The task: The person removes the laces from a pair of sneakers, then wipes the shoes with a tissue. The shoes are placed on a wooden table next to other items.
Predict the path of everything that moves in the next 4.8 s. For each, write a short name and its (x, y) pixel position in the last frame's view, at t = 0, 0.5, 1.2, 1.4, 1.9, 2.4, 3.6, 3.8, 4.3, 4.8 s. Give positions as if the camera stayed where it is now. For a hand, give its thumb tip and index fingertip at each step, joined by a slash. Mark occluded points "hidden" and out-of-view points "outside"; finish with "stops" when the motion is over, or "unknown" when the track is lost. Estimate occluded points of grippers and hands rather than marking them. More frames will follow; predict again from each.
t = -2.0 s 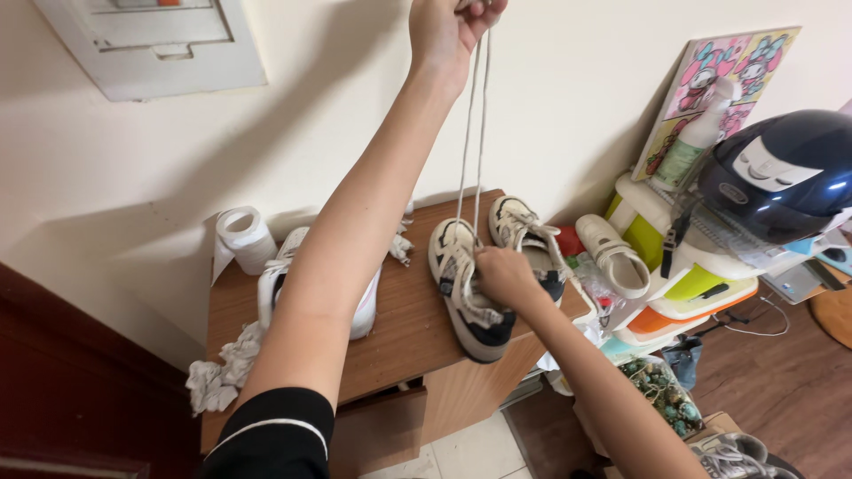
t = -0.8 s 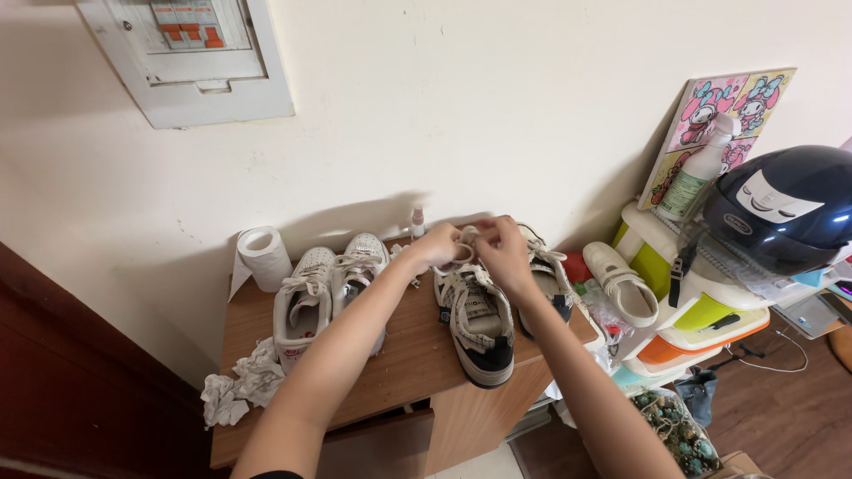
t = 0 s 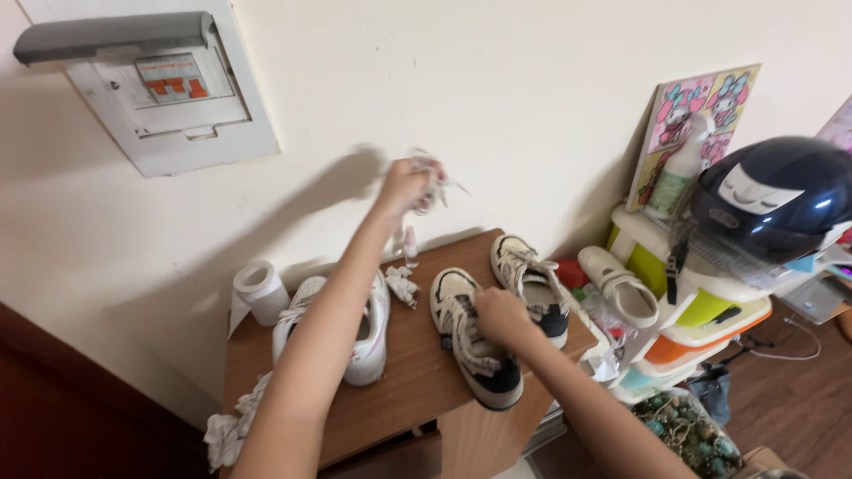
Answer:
off-white shoelace: (427, 184) (478, 247) (462, 252) stops
off-white shoelace: (528, 266) (528, 266) (515, 266) (511, 268) (514, 265) (513, 263) (516, 267) (518, 278) (533, 273) (502, 267)
cream and black sneaker: (531, 286) (531, 286) (531, 286) (531, 286) (531, 286) (531, 286) (531, 286) (531, 286) (520, 307) (518, 311)
left hand: (431, 177)/(441, 178) (467, 259)/(477, 253) (503, 299)/(497, 269) (507, 303)/(496, 274) (510, 315)/(509, 281) (513, 263)/(511, 276) (514, 294)/(513, 286) (514, 287)/(511, 286) (510, 277)/(503, 282) (511, 236)/(517, 251)
right hand: (483, 307)/(482, 304) (556, 275)/(554, 267) (519, 266)/(525, 262) (513, 273)/(517, 271) (520, 244)/(516, 250) (529, 256)/(522, 259) (534, 236)/(522, 234) (524, 285)/(527, 275) (566, 224)/(566, 233) (536, 222)/(518, 238)

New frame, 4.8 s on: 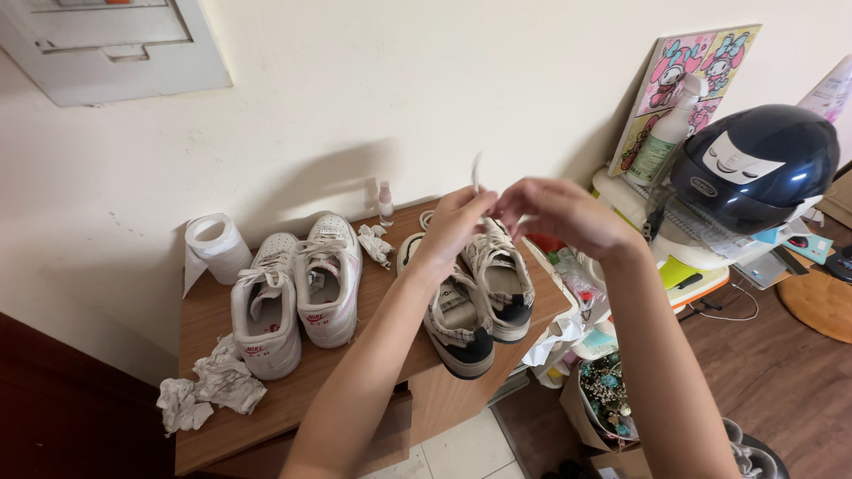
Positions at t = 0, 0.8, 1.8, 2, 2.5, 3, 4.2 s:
off-white shoelace: (490, 234) (495, 256) (495, 253) (506, 244) (496, 235) (490, 249) (491, 274)
left hand: (499, 198)/(505, 215) (491, 261)/(480, 264) (490, 265)/(488, 259) (494, 268)/(490, 266) (486, 263)/(483, 263) (488, 261)/(483, 255) (504, 248)/(505, 250)
right hand: (529, 183)/(507, 201) (500, 239)/(496, 235) (505, 227)/(495, 226) (516, 223)/(509, 217) (511, 204)/(506, 211) (496, 247)/(489, 245) (519, 267)/(523, 269)

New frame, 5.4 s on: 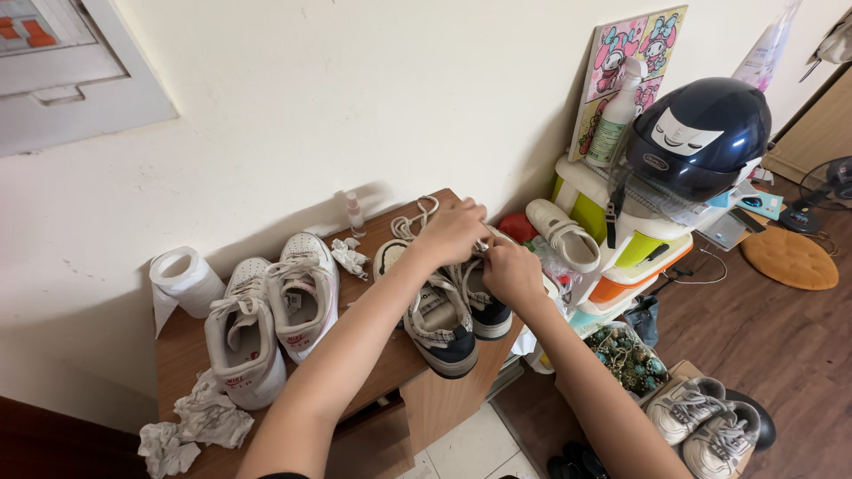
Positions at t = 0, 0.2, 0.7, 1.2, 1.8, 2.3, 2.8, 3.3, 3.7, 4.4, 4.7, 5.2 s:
off-white shoelace: (470, 267) (471, 267) (480, 254) (445, 231) (454, 247) (459, 248) (454, 241) (475, 256) (467, 247) (475, 265) (475, 238) (471, 241)
cream and black sneaker: (482, 285) (480, 286) (483, 284) (469, 270) (460, 259) (460, 259) (460, 259) (480, 274) stops
left hand: (468, 235)/(484, 240) (473, 229)/(477, 240) (473, 237)/(491, 239) (395, 148)/(399, 150) (530, 285)/(541, 288) (436, 258)/(435, 253) (511, 294)/(512, 297) (467, 264)/(449, 258) (461, 262)/(455, 261) stops
right hand: (489, 260)/(491, 264) (491, 259)/(495, 263) (490, 260)/(494, 264) (491, 258)/(496, 264) (478, 242)/(473, 236) (474, 250)/(476, 242) (487, 239)/(473, 238) (466, 238)/(458, 236) (471, 222)/(471, 217) (466, 240)/(464, 238) (489, 205)/(486, 202) (477, 208)/(477, 207)

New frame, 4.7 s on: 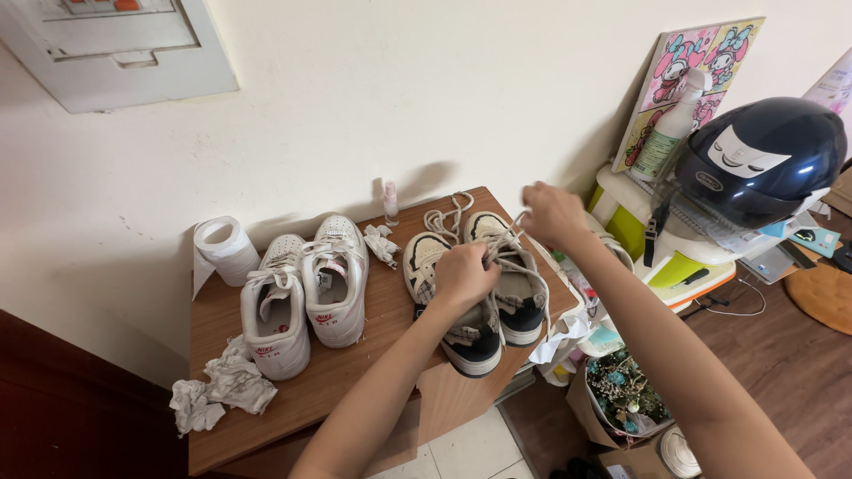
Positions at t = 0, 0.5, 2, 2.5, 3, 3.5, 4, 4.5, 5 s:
off-white shoelace: (507, 243) (504, 246) (493, 243) (494, 251) (495, 248) (499, 245) (519, 240) (519, 228) (513, 232)
right hand: (526, 212)/(523, 208) (514, 213)/(515, 212) (502, 205)/(493, 208) (509, 253)/(516, 258) (511, 242)/(515, 235) (513, 225)/(512, 220) (523, 202)/(533, 207) (540, 190)/(538, 199) (564, 167)/(555, 170)

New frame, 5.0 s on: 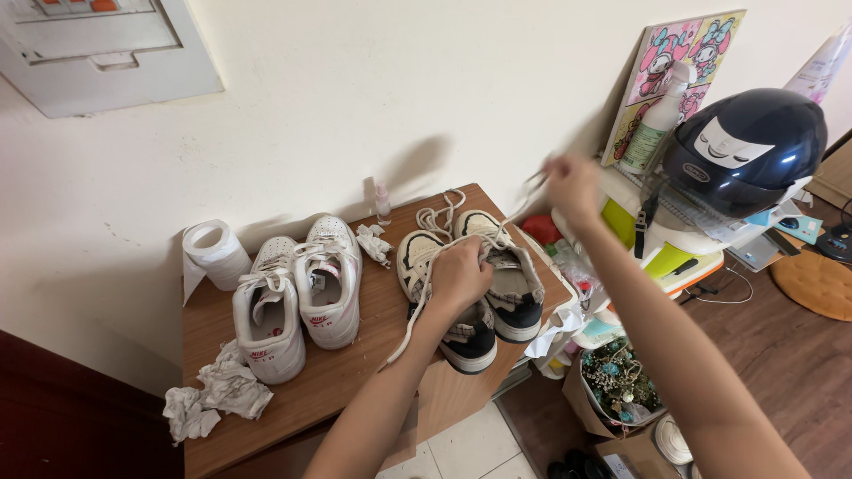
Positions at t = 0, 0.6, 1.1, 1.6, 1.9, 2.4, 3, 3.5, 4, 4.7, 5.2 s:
off-white shoelace: (506, 228) (518, 255) (504, 246) (510, 272) (504, 255) (503, 252) (504, 240) (510, 270) (513, 232) (500, 255) (500, 252)
left hand: (484, 263)/(480, 253) (541, 294)/(545, 283) (510, 258)/(506, 266) (487, 262)/(478, 257) (485, 264)/(481, 260) (486, 264)/(480, 258) (488, 266)/(480, 263) (490, 264)/(478, 261) (486, 265)/(477, 263) (493, 261)/(484, 246) (489, 265)/(487, 257)
right hand: (554, 161)/(546, 164) (565, 197)/(582, 217) (494, 225)/(491, 226) (489, 243)/(493, 242) (501, 225)/(504, 225) (503, 207)/(501, 205) (525, 189)/(504, 182) (497, 238)/(490, 241) (587, 99)/(583, 99) (502, 243)/(510, 244) (513, 235)/(505, 229)

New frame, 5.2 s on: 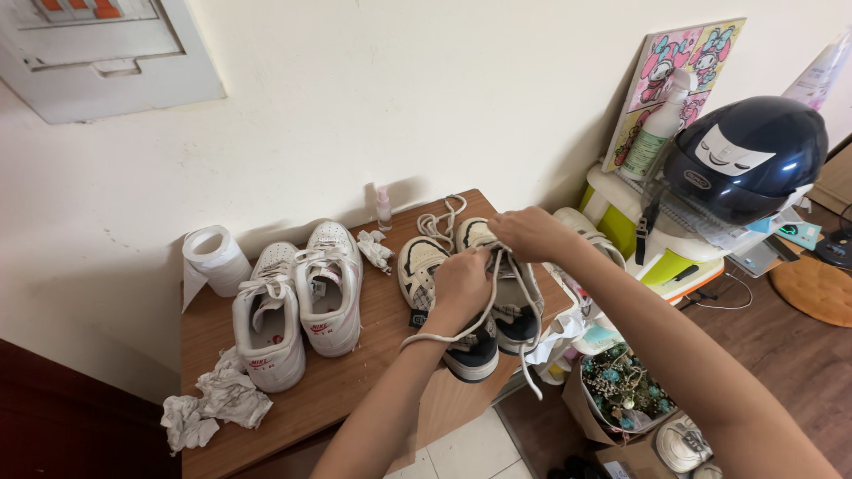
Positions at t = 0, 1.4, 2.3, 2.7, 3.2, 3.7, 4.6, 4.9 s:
off-white shoelace: (501, 257) (484, 251) (487, 278) (474, 257) (482, 247) (485, 280) (479, 257) (481, 241)
left hand: (490, 270)/(487, 262) (466, 196)/(466, 190) (489, 249)/(517, 238) (450, 147)/(453, 148) (583, 238)/(595, 266) (491, 263)/(472, 248) (487, 270)/(473, 264) (485, 272)/(473, 262)
right hand: (513, 239)/(505, 233) (513, 265)/(514, 267) (512, 266)/(513, 266) (512, 265)/(518, 269) (516, 256)/(517, 256) (491, 250)/(485, 245) (482, 233)/(479, 229) (486, 214)/(482, 208)

